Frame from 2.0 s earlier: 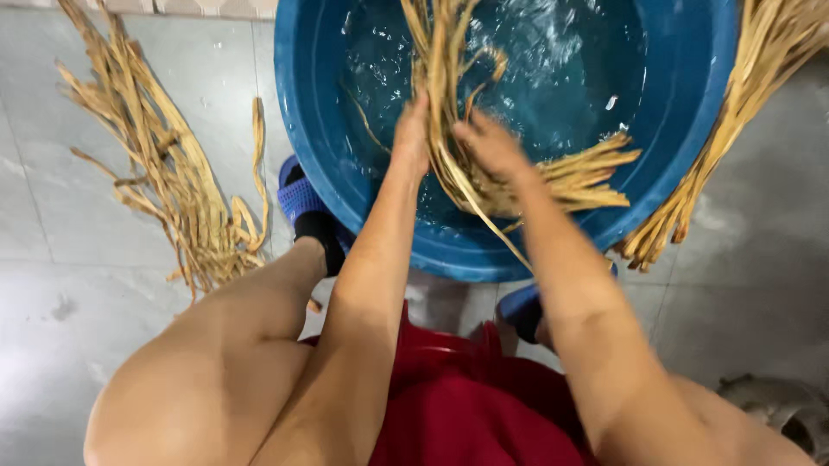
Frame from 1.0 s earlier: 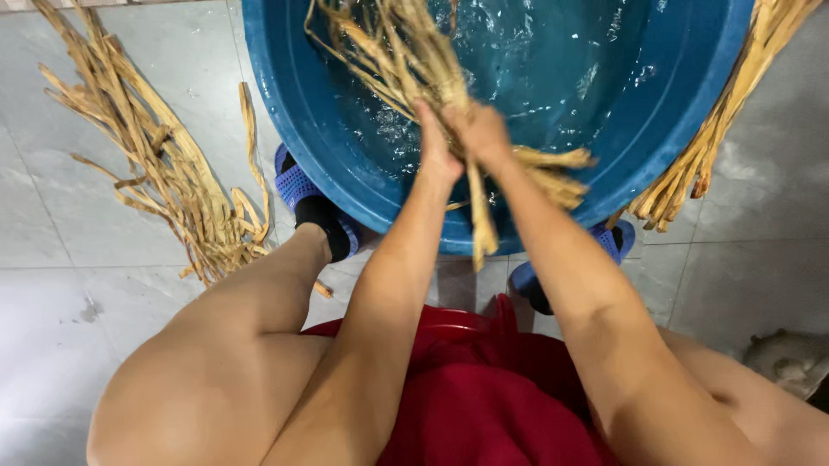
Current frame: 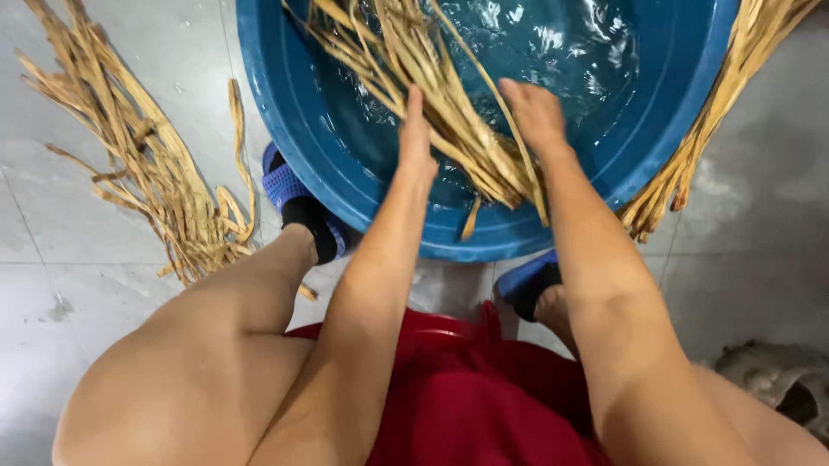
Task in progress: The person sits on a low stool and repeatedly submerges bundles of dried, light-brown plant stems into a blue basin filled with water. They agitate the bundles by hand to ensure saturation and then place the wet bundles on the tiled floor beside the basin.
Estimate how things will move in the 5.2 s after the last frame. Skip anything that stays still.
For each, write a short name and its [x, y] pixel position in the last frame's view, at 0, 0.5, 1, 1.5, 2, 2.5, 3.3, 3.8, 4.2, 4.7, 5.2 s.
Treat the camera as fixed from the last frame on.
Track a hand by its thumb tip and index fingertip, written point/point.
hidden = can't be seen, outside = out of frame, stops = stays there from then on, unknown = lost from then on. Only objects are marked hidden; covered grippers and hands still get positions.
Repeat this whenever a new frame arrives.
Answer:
bundle of dried light-brown stems: [440, 104] [411, 81] [424, 83] [474, 90] [456, 77] [427, 63] [424, 57] [470, 79] [443, 83] [454, 76] [464, 54]
left hand: [416, 86]/[430, 90] [426, 110]/[466, 103] [422, 104]/[455, 104] [438, 86]/[454, 93] [456, 93]/[480, 101] [428, 91]/[457, 103] [427, 96]/[446, 102] [429, 103]/[436, 111] [455, 126]/[453, 121] [473, 162]/[475, 151] [488, 184]/[488, 168]
right hand: [503, 82]/[507, 98] [431, 132]/[461, 100] [445, 123]/[462, 104] [499, 81]/[500, 80] [490, 95]/[490, 100] [426, 134]/[454, 103] [433, 120]/[450, 97] [521, 101]/[516, 109] [469, 135]/[471, 116] [474, 139]/[470, 133] [477, 129]/[477, 124]

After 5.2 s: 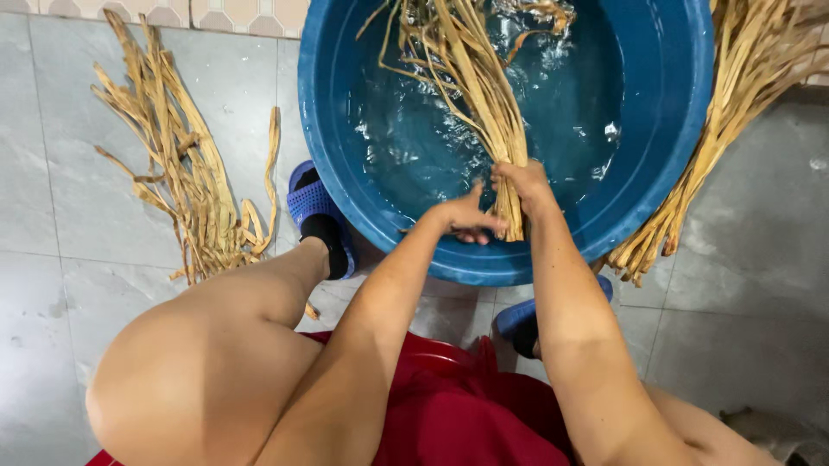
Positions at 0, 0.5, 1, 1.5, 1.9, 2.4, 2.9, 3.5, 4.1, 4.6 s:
bundle of dried light-brown stems: [490, 104] [517, 90] [503, 102] [477, 111] [466, 119] [498, 188] [506, 120] [489, 165] [548, 166] [558, 69]
left hand: [502, 219]/[503, 205] [398, 122]/[400, 122] [438, 132]/[447, 138] [503, 156]/[500, 157] [499, 154]/[443, 149] [433, 117]/[421, 124] [481, 110]/[415, 106] [490, 129]/[484, 126] [459, 69]/[461, 77] [434, 89]/[434, 101]
right hand: [495, 168]/[496, 164] [534, 152]/[550, 138] [493, 175]/[494, 172] [483, 188]/[486, 182] [518, 204]/[519, 198] [607, 220]/[607, 215] [579, 174]/[583, 164] [562, 220]/[559, 205] [706, 260]/[694, 219] [617, 162]/[634, 135]

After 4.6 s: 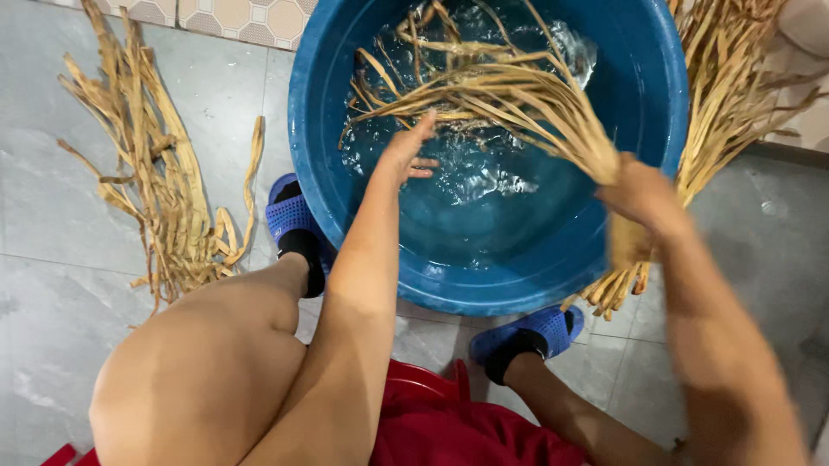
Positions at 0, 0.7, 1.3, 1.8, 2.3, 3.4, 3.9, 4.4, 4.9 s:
bundle of dried light-brown stems: [544, 104] [470, 127] [459, 149] [517, 202] [541, 91] [550, 80] outside outside [742, 140]
left hand: [425, 111]/[423, 121] [447, 154]/[408, 146] [481, 146]/[472, 141] [419, 106]/[420, 105] [389, 122]/[395, 133] [484, 133]/[490, 148] outside/[556, 1] [546, 61]/[545, 56] [509, 105]/[509, 101]
right hand: [595, 196]/[611, 172] [501, 203]/[511, 194] [536, 240]/[531, 226] [671, 332]/[663, 287] [564, 200]/[569, 196] [607, 196]/[622, 185] outside outside [667, 213]/[677, 207]

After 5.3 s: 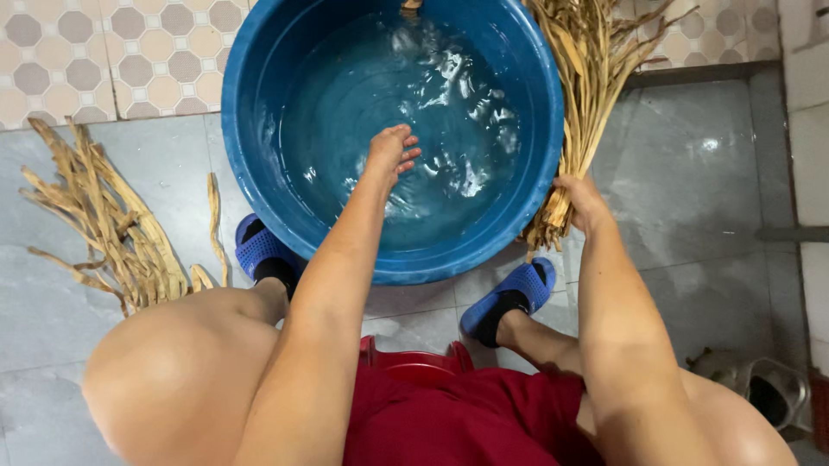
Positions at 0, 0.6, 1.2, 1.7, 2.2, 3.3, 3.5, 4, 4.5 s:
bundle of dried light-brown stems: [586, 104] [586, 102] [584, 106] [554, 99] stops
bundle of dried light-brown stems: [114, 227] [114, 227] [114, 227] [114, 227] hidden [163, 223] [171, 221] [65, 249] outside
left hand: [407, 129]/[408, 126] [513, 235]/[499, 196] [467, 272]/[493, 231] [432, 236]/[438, 200] unknown
right hand: [555, 181]/[552, 173] [536, 186]/[562, 167] [552, 182]/[582, 155] [560, 169]/[574, 150] [434, 168]/[446, 138] [391, 196]/[388, 186] [389, 199]/[386, 189] [401, 187]/[398, 176] [408, 159]/[405, 149]

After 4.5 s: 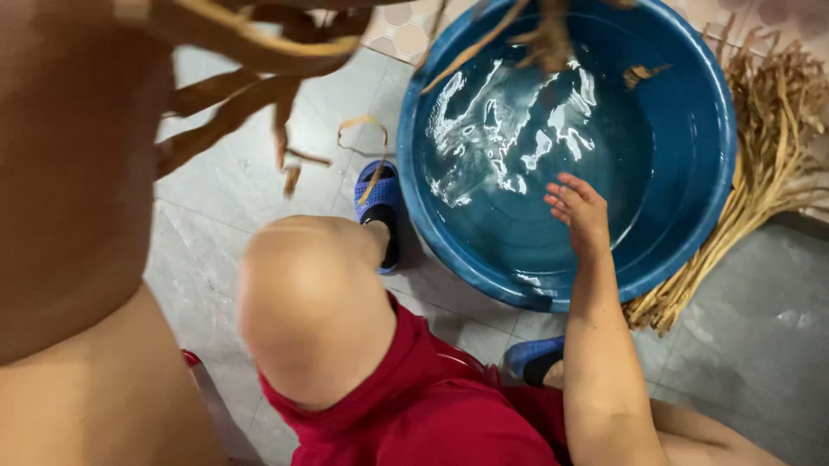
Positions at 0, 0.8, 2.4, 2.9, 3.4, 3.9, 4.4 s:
bundle of dried light-brown stems: [285, 45] [491, 169] [491, 169] [491, 169] [487, 217] [516, 131] [525, 155]
left hand: [357, 98]/[359, 56] [400, 46]/[392, 10] unknown
right hand: [561, 190]/[560, 179] [567, 201]/[577, 188] [558, 197]/[561, 190] [570, 221]/[602, 215] [560, 231]/[555, 225] [543, 212]/[568, 172] [562, 199]/[567, 199]

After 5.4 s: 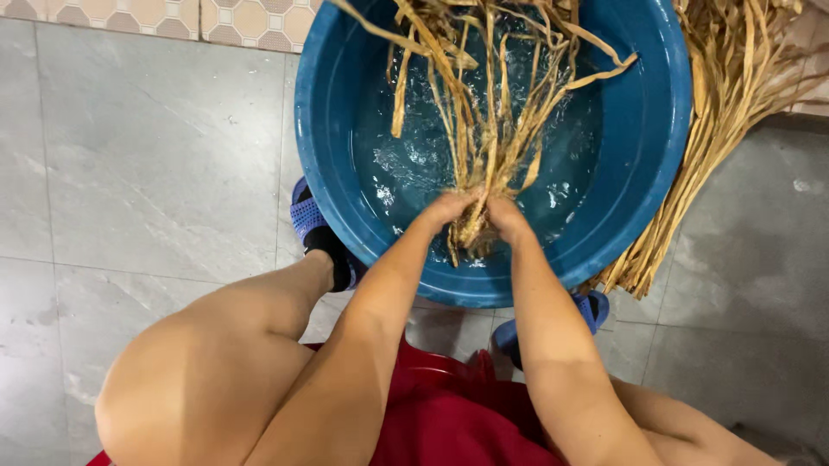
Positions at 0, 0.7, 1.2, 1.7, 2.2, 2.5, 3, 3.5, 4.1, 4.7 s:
bundle of dried light-brown stems: [490, 129] [508, 128] [504, 126] [528, 129] [502, 132] [511, 132] [475, 132] [488, 117] [545, 125] [498, 120]
left hand: [477, 188]/[477, 191] [480, 137]/[463, 139] [415, 154]/[410, 133] [490, 167]/[500, 163] [481, 202]/[476, 193] [488, 186]/[486, 183] [480, 212]/[474, 211] [491, 164]/[489, 164] [498, 190]/[490, 179] [495, 188]/[485, 177]
right hand: [487, 187]/[480, 191] [486, 194]/[486, 190] [479, 201]/[482, 200] [514, 170]/[505, 162] [493, 197]/[494, 188] [494, 194]/[490, 190] [460, 246]/[455, 236] [529, 176]/[508, 176] [510, 189]/[515, 182] [464, 202]/[460, 192]

